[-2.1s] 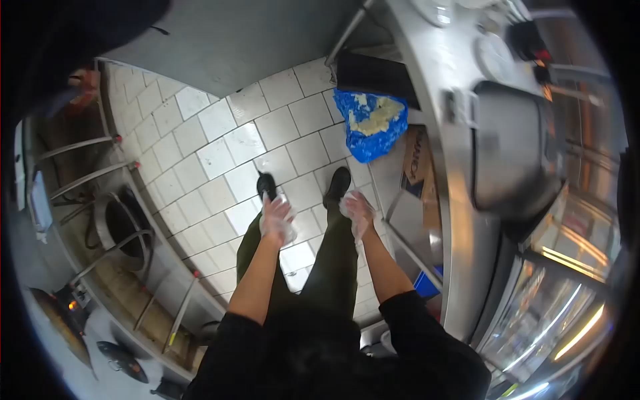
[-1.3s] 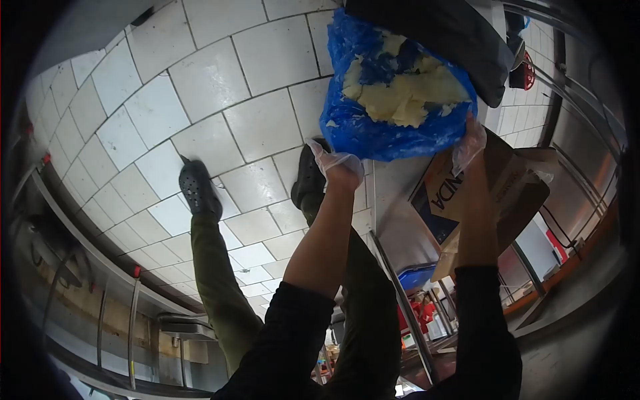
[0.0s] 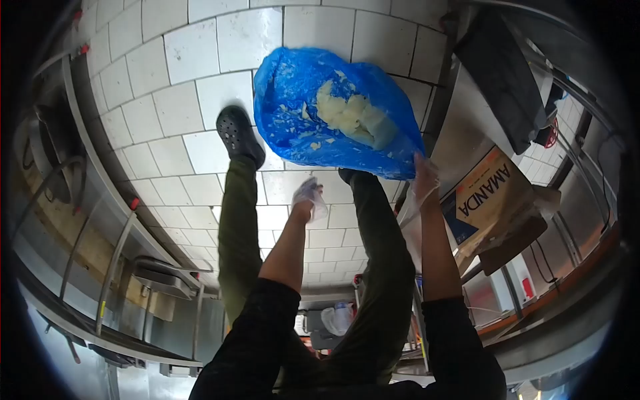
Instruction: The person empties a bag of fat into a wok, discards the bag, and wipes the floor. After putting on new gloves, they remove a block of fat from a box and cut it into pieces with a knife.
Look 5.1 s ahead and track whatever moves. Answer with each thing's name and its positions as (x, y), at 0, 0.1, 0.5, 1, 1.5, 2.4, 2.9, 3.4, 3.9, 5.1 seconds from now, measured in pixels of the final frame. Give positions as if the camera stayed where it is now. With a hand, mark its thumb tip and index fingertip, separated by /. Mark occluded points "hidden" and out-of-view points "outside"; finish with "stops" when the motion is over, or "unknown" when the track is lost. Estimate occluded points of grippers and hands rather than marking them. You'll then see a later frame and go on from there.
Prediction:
blue plastic bag: (335, 115) (337, 108) (335, 92) (331, 86) (218, 191) hidden hidden hidden hidden hidden
large lump of pale fat: (352, 116) (356, 111) (359, 75) (344, 91) (273, 149) hidden hidden hidden hidden hidden
left hand: (313, 178)/(316, 176) (316, 166)/(319, 162) (320, 117)/(326, 115) (322, 113)/(333, 109) (186, 201)/(203, 170) unknown
right hand: (416, 160)/(418, 148) (420, 147)/(422, 134) (415, 92)/(406, 90) (409, 101)/(401, 96) (384, 154)/(361, 141) unknown

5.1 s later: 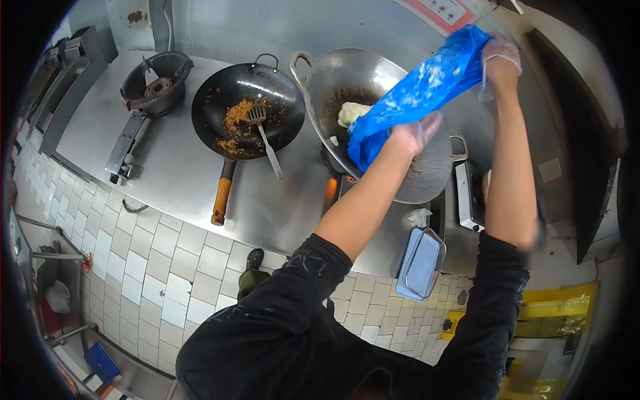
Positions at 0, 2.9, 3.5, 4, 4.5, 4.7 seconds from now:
blue plastic bag: (418, 95) (466, 111) (465, 103) (464, 95) (448, 94) (447, 110)
left hand: (406, 95)/(421, 95) (422, 32)/(431, 25) unknown
right hand: (491, 41)/(487, 35) (562, 155)/(561, 153) unknown

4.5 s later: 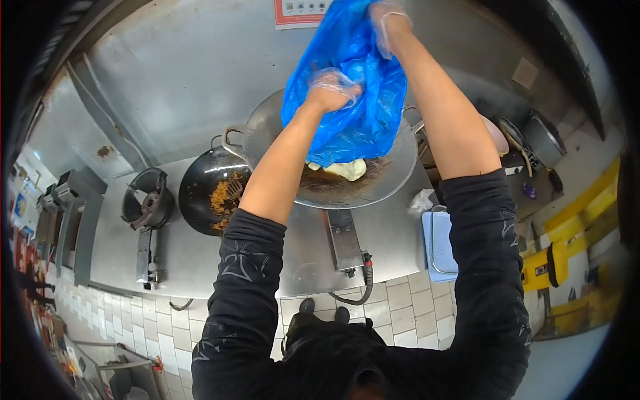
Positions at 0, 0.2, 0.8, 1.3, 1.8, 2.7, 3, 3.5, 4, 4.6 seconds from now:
blue plastic bag: (348, 85) (359, 99) (344, 108) (509, 146) (565, 297) (573, 304) (571, 307) (563, 286) (561, 274) hidden
yellow bin lid: (561, 263) (561, 263) (561, 263) (561, 263) (561, 263) (561, 263) (561, 263) (561, 263) (567, 248) (560, 261)
left hand: (359, 87)/(337, 76) (347, 68)/(345, 72) (376, 30)/(373, 18) (531, 140)/(517, 161) (559, 285)/(561, 286) (573, 298)/(570, 297) (580, 270)/(578, 276) (557, 237)/(554, 242) (573, 228)/(573, 234) (571, 244)/(571, 251)
right hand: (375, 9)/(371, 5) (395, 34)/(404, 32) (385, 47)/(380, 54) (538, 136)/(529, 121) (566, 316)/(569, 304) (568, 301)/(565, 298) (567, 303)/(566, 301) (563, 282)/(560, 283) (560, 270)/(559, 273) (569, 245)/(569, 248)

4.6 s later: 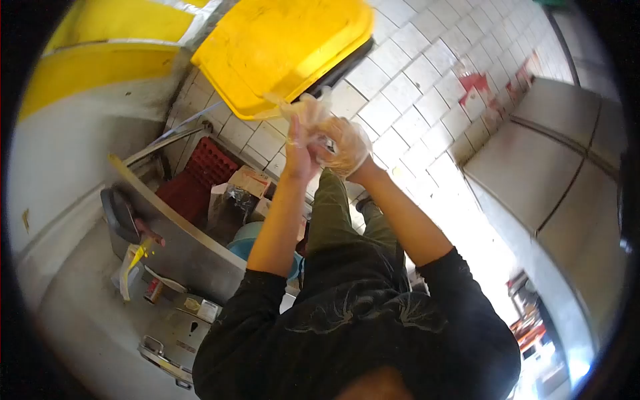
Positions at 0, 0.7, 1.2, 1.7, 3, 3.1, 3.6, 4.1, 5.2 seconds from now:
yellow bin lid: (283, 50) (283, 50) (283, 50) (283, 50) (283, 50) (283, 50) (283, 50) (283, 50) (272, 18)
small scrap of pale fat: (398, 172) (398, 172) (398, 172) (398, 172) (398, 171) (398, 172) (386, 147) (402, 159) hidden
left hand: (284, 116)/(318, 103) (449, 206)/(450, 202) (444, 216)/(434, 208) (431, 158)/(413, 155) (377, 131)/(370, 125) (378, 133)/(372, 125) (381, 136)/(375, 129) (288, 116)/(286, 118) (213, 84)/(219, 76)
right hand: (314, 151)/(315, 130) (436, 244)/(439, 240) (444, 248)/(448, 247) (427, 206)/(427, 200) (397, 168)/(403, 170) (397, 168)/(404, 171) (388, 149)/(388, 147) (413, 152)/(409, 151) (412, 70)/(384, 60)

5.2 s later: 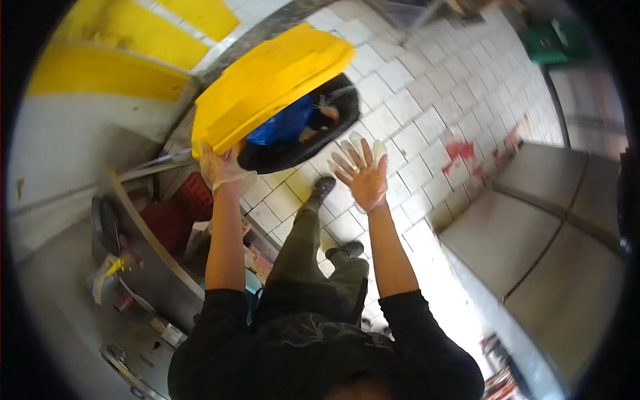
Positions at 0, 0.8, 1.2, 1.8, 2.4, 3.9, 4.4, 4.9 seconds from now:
yellow bin lid: (268, 85) hidden hidden hidden (366, 345) (262, 218) hidden hidden
clear plastic glove: hidden hidden (424, 374) (438, 377) (380, 339) (285, 156) hidden hidden
left hand: (207, 142)/(214, 133) (422, 386)/(425, 386) (432, 377)/(436, 375) (439, 378)/(442, 377) (418, 388)/(419, 386) (418, 327)/(423, 322) (428, 377)/(434, 372) (466, 353)/(464, 345)
right hand: (382, 153)/(360, 140) (424, 384)/(434, 374) (423, 375)/(423, 369) (440, 375)/(436, 376) (384, 338)/(375, 336) (293, 159)/(285, 139) (421, 356)/(417, 355) (446, 372)/(444, 369)

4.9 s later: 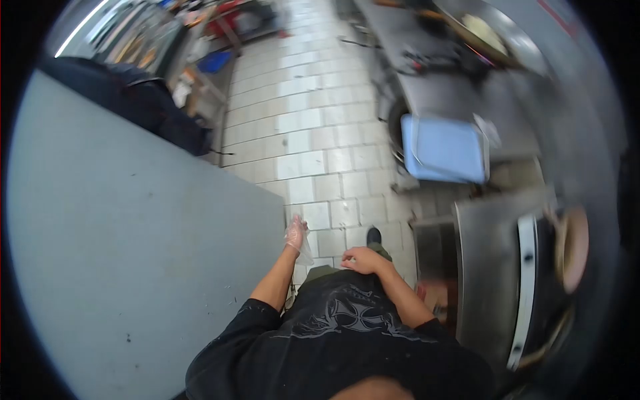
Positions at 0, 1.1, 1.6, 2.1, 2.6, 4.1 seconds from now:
clear plastic glove: hidden (121, 96) (121, 96) (130, 107) (162, 92) (198, 84)
left hand: (299, 217)/(300, 217) (229, 85)/(233, 90) (188, 95)/(191, 103) (180, 67)/(177, 72) (157, 88)/(154, 96) (196, 81)/(197, 85)
right hand: (344, 265)/(346, 261) (312, 86)/(316, 88) (120, 72)/(115, 83) (135, 80)/(135, 82) (158, 86)/(157, 88) (184, 88)/(186, 92)

